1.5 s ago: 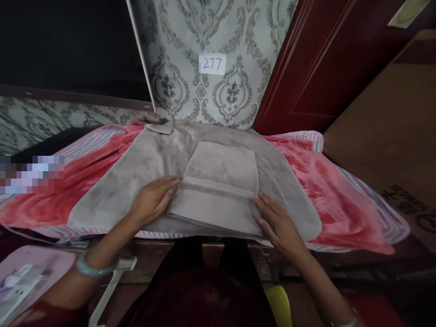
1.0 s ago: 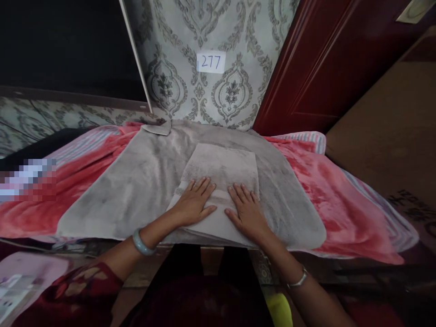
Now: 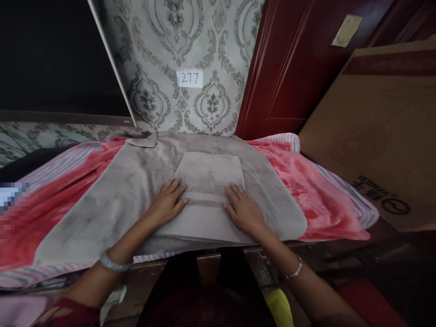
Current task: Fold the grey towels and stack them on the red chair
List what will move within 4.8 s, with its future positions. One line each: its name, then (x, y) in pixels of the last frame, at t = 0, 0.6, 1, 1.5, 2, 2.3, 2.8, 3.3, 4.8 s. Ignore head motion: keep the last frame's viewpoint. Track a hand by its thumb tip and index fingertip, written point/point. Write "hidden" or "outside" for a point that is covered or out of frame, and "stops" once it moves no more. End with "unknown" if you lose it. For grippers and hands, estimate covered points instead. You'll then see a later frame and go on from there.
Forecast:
left hand: (187, 198)/(187, 186) (204, 193)/(203, 178) (202, 192)/(201, 178) (213, 194)/(209, 178) (212, 194)/(209, 178) (212, 194)/(209, 178) (210, 191)/(207, 178) (197, 230)/(200, 208) (196, 229)/(200, 213)
right hand: (223, 204)/(223, 187) (218, 188)/(221, 176) (220, 189)/(221, 177) (213, 177)/(212, 166) (207, 171)/(204, 163) (215, 162)/(214, 157) (215, 160)/(215, 153) (181, 195)/(173, 185) (180, 195)/(173, 190)

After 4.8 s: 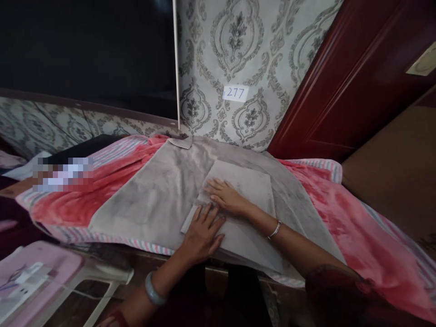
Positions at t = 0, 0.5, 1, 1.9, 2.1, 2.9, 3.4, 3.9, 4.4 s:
left hand: (220, 236)/(225, 220) (211, 245)/(222, 232) (209, 245)/(220, 232) (211, 245)/(221, 231) (228, 252)/(237, 240) (234, 254)/(245, 241) (233, 253)/(245, 241) (264, 268)/(271, 252) (267, 274)/(273, 251)
right hand: (209, 198)/(202, 191) (203, 191)/(199, 182) (208, 172)/(208, 167) (215, 192)/(210, 180) (224, 215)/(215, 203) (235, 175)/(234, 168) (236, 173)/(235, 166) (246, 214)/(237, 203) (247, 189)/(244, 178)

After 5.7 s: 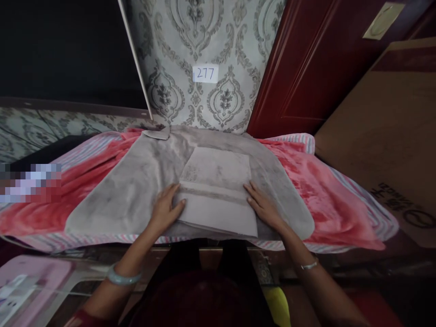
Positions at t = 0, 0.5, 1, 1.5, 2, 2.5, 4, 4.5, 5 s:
small folded grey towel with a stripe: (217, 185) (214, 185) (213, 186) (213, 183) (212, 181) (213, 181) (241, 135) hidden hidden
left hand: (183, 200)/(181, 186) (177, 196)/(169, 184) (191, 210)/(193, 204) (194, 216)/(199, 205) (174, 194)/(179, 181) (182, 186)/(191, 176) unknown
right hand: (248, 198)/(243, 186) (229, 233)/(226, 211) (226, 233)/(221, 210) (243, 226)/(230, 203) (244, 226)/(228, 206) (245, 225)/(229, 206) (312, 155)/(304, 146) unknown

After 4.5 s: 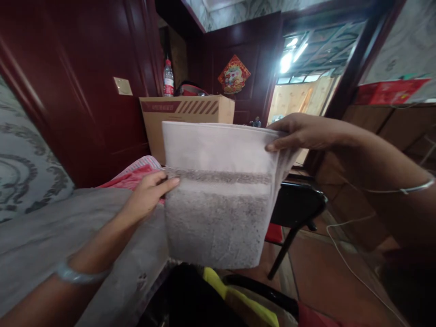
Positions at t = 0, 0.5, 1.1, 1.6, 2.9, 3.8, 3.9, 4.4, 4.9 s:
small folded grey towel with a stripe: (219, 193) (272, 185) (272, 192) (270, 193) (268, 189) (271, 186) (271, 187) (271, 187) (273, 195)
left hand: (181, 180)/(179, 184) (245, 170)/(244, 171) (237, 185)/(235, 184) (243, 180)/(241, 183) (255, 190)/(253, 169) (249, 190)/(249, 172) (248, 191)/(250, 171) (239, 187)/(247, 170) (222, 197)/(227, 178)
right hand: (261, 138)/(261, 148) (277, 170)/(279, 175) (275, 169)/(281, 181) (275, 174)/(276, 172) (279, 191)/(281, 172) (286, 194)/(284, 172) (287, 194)/(285, 172) (294, 195)/(288, 173) (292, 198)/(288, 171)

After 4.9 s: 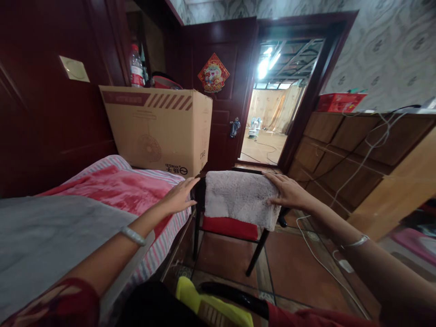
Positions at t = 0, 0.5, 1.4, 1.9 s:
left hand: (194, 202)/(200, 181) (69, 284)/(86, 254) unknown
right hand: (264, 199)/(260, 172) (192, 232)/(181, 215) (73, 300)/(67, 284) (71, 306)/(71, 284)

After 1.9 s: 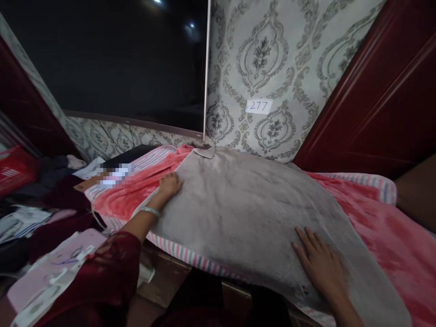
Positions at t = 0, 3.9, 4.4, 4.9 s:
large grey towel: (245, 209) (247, 200) (242, 215) (246, 207)
left hand: (183, 181)/(177, 176) (201, 146)/(193, 149) unknown
right hand: (295, 244)/(296, 229) (315, 171)/(312, 169) (320, 177)/(320, 175) (321, 177)/(321, 177)

